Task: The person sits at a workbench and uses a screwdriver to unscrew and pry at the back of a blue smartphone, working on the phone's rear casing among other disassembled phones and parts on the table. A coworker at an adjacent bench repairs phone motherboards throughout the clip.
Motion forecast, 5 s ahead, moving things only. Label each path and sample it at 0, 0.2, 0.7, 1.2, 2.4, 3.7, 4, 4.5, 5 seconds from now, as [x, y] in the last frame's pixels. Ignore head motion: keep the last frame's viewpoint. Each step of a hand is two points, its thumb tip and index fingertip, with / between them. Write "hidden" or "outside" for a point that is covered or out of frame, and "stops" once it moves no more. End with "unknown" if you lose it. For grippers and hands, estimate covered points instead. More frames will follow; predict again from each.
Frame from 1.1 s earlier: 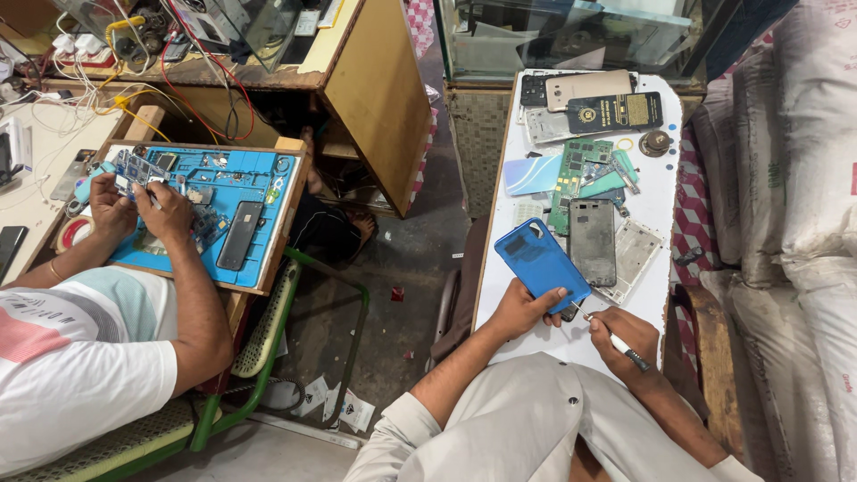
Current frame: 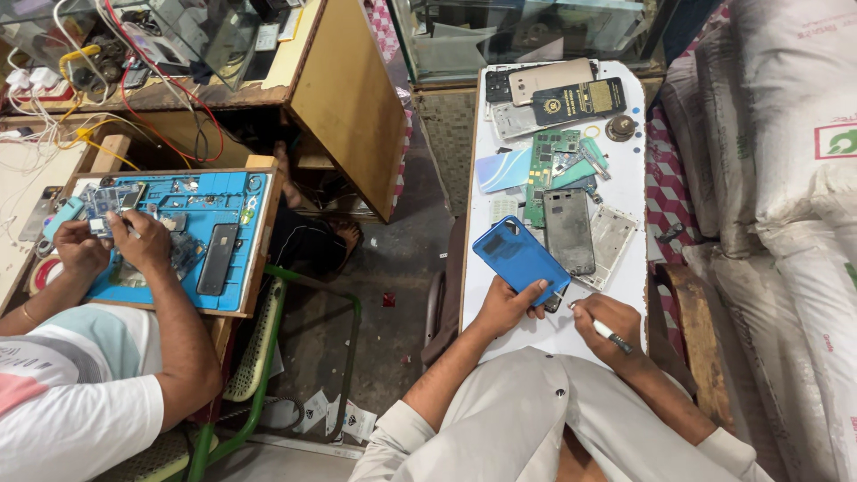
blue smartphone: [522, 262] [524, 260] [529, 257] [530, 253] [535, 255] [529, 249] [541, 247] [540, 250] [546, 257]
left hand: [544, 283]/[545, 293] [544, 283]/[544, 296] [546, 284]/[552, 293] [546, 282]/[547, 299] [545, 281]/[554, 289] [540, 277]/[555, 278] [547, 278]/[557, 283] stops

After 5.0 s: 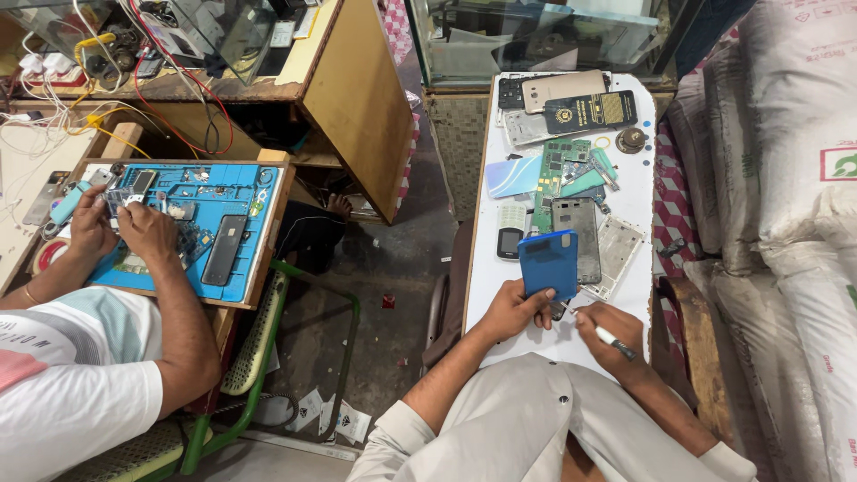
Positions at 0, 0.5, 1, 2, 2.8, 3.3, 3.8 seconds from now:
blue smartphone: [549, 265] [542, 263] [538, 263] [532, 261] [516, 267] [528, 273] [550, 266]
white-handled screwdriver: [603, 333] [601, 336] [613, 334] [609, 333] [594, 353] [587, 355] [596, 342]
left hand: [551, 291]/[561, 298] [549, 289]/[562, 293] [545, 292]/[558, 299] [541, 293]/[558, 295] [530, 302]/[543, 321] [535, 307]/[544, 331] [549, 296]/[557, 311]
right hand: [581, 313]/[581, 318] [582, 312]/[583, 317] [583, 312]/[583, 317] [581, 313]/[579, 316] [570, 333]/[574, 331] [566, 335]/[572, 329] [575, 323]/[577, 320]

